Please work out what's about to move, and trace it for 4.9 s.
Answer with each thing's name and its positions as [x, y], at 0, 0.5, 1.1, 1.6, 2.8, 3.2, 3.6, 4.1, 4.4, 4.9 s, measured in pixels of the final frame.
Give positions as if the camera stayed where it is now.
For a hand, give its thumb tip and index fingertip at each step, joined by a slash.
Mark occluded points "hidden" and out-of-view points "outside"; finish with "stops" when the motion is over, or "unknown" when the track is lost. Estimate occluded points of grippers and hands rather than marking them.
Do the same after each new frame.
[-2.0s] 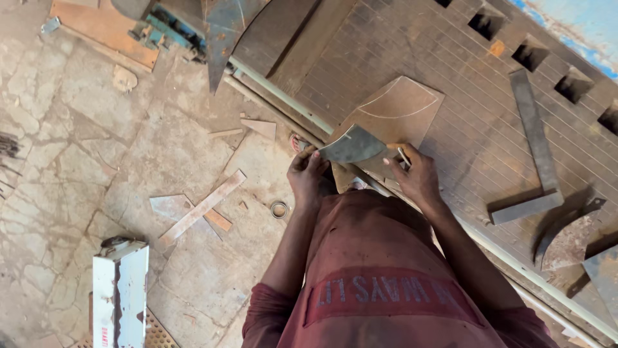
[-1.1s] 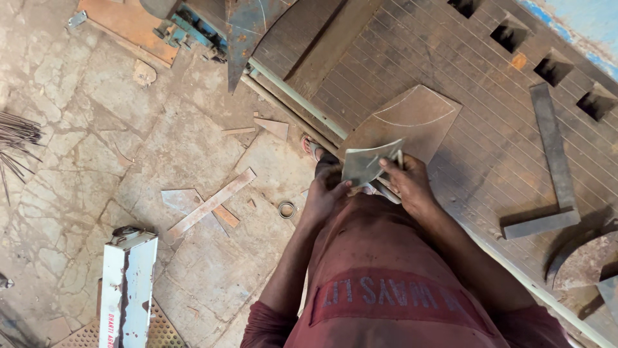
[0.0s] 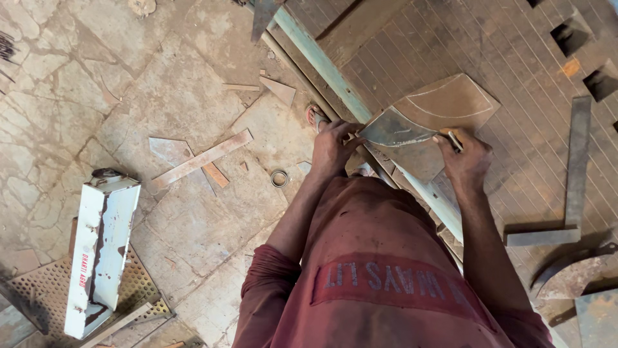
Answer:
curved grey metal template: [393, 130] [393, 128] [389, 130] [392, 132] [427, 136] [422, 131] [424, 131] stops
white chalk stick: [454, 141] [456, 138] [453, 142] [426, 158] [461, 159] [458, 149] [450, 161] stops
left hand: [363, 142]/[360, 126] [358, 135]/[357, 127] [356, 137]/[353, 129] [353, 144]/[359, 136] [390, 145]/[398, 133] [387, 125]/[386, 117] [398, 104]/[398, 91] [400, 102]/[401, 88] [398, 102]/[399, 90] [390, 104]/[400, 90]
right hand: [434, 137]/[444, 131] [439, 133]/[446, 129] [434, 141]/[441, 130] [406, 153]/[426, 137] [441, 155]/[457, 149] [438, 150]/[461, 144] [429, 160]/[451, 157] [431, 158]/[446, 150] stops

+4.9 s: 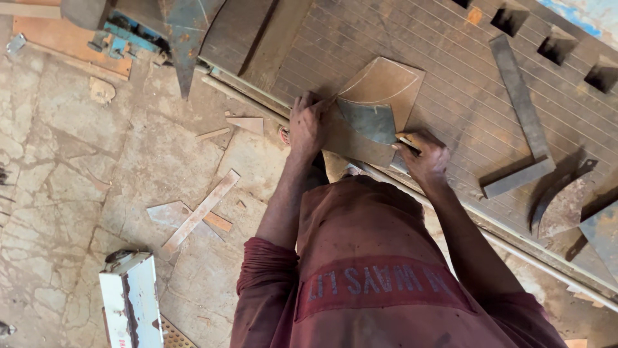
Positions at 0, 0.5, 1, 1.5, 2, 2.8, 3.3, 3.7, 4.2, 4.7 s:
white chalk stick: [406, 140] [410, 137] [409, 136] [409, 138] [402, 110] [407, 109] [409, 102] [420, 144] [411, 162] [405, 162]
left hand: [329, 113]/[333, 98] [328, 112]/[335, 97] [327, 111]/[332, 98] [328, 112]/[333, 93] [373, 144]/[382, 121] [373, 145]/[384, 124] [371, 144]/[384, 125] [344, 131]/[344, 109] [336, 111]/[334, 96] [337, 109]/[333, 96]
right hand: [394, 144]/[404, 134] [398, 139]/[407, 130] [399, 139]/[406, 130] [398, 140]/[406, 131] [410, 113]/[410, 105] [413, 116]/[413, 107] [419, 110]/[417, 100] [425, 145]/[424, 147] [409, 150]/[412, 137] [403, 152]/[406, 138]

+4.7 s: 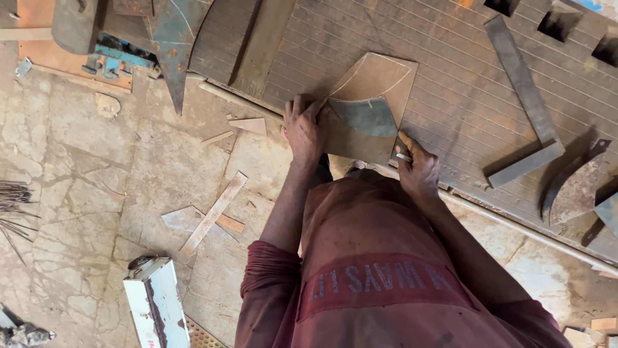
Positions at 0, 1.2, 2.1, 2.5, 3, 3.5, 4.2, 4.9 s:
curved grey metal template: [368, 116] [365, 118] [364, 118] [365, 117] [363, 117] [361, 116] [354, 112] [363, 115]
white chalk stick: [403, 158] [390, 161] [402, 121] [388, 104] [397, 138] [367, 99] [328, 96] [383, 93]
left hand: [328, 110]/[324, 98] [326, 110]/[323, 97] [371, 145]/[379, 123] stops
right hand: [399, 148]/[402, 134] [388, 159]/[396, 137] [410, 128]/[411, 126] [394, 108]/[394, 99] [404, 144]/[398, 135] [378, 97]/[376, 91] [336, 92]/[335, 89] [398, 85]/[387, 89]

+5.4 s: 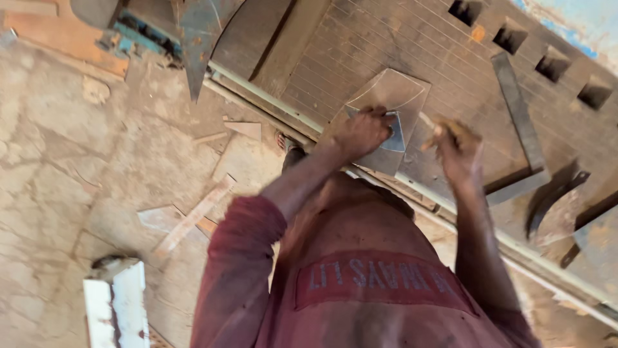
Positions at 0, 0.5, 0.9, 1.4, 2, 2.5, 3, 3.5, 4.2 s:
curved grey metal template: [383, 130] [412, 162] [409, 172] [410, 176] [409, 170] [401, 163] [400, 161] [373, 132] [358, 192]
white chalk stick: [426, 120] [390, 160] [383, 163] [385, 163] [410, 186] [476, 192] [437, 198] [458, 204] [412, 211]
left hand: [380, 136]/[387, 135] [402, 153]/[415, 161] [393, 161]/[414, 177] [410, 159]/[416, 179] [404, 155]/[406, 164] [390, 143]/[406, 163] [397, 142]/[426, 141] [362, 134]/[365, 120] [349, 182]/[354, 180]
right hand: [437, 128]/[433, 118] [392, 169]/[398, 163] [383, 172]/[391, 163] [384, 170]/[391, 164] [415, 191]/[416, 189] [483, 198]/[480, 193] [442, 210]/[444, 201] [461, 217]/[464, 199] [394, 211]/[399, 200]

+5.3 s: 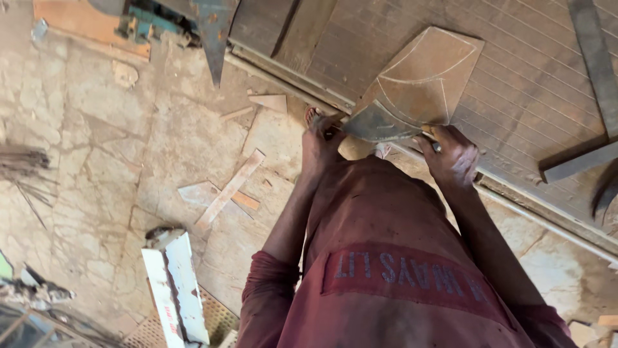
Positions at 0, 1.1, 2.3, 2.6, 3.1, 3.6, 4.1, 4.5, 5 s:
curved grey metal template: [377, 124] [377, 111] stops
white chalk stick: [435, 146] [438, 125] [442, 118] [444, 115] [450, 121] stops
left hand: [345, 134]/[342, 117] [338, 117]/[336, 111] [344, 117]/[339, 113] [340, 117]/[339, 111] [339, 123]/[338, 113] [348, 124]/[344, 112] stops
right hand: [417, 140]/[430, 129] [422, 124]/[430, 120] [429, 121]/[437, 120] [430, 119]/[438, 118] [438, 123]/[441, 115] stops

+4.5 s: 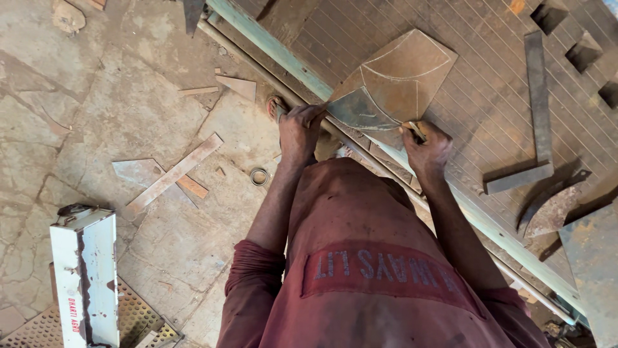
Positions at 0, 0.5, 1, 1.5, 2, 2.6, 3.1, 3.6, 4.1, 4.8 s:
curved grey metal template: [358, 110] [359, 108] [358, 109] [362, 109] [350, 112] [353, 111] [352, 116] [356, 116] [352, 115] [392, 144]
white chalk stick: [416, 130] [417, 128] [414, 128] [419, 128] [334, 107] [319, 101] [319, 104] [353, 93] [361, 85] [433, 183]
left hand: [325, 112]/[325, 104] [324, 114]/[324, 104] [327, 112]/[325, 105] [326, 114]/[327, 103] [346, 112]/[345, 111] [345, 113]/[341, 114] [344, 114]/[341, 116] [342, 117]/[339, 120] [339, 116]/[336, 117] [369, 143]/[374, 128]
right hand: [403, 128]/[410, 126] [405, 126]/[411, 124] [401, 127]/[415, 124] [406, 127]/[412, 125] [345, 110]/[334, 97] [328, 96]/[322, 93] [333, 95]/[327, 95] [368, 83]/[361, 82] [372, 80]/[364, 73] [436, 185]/[441, 177]

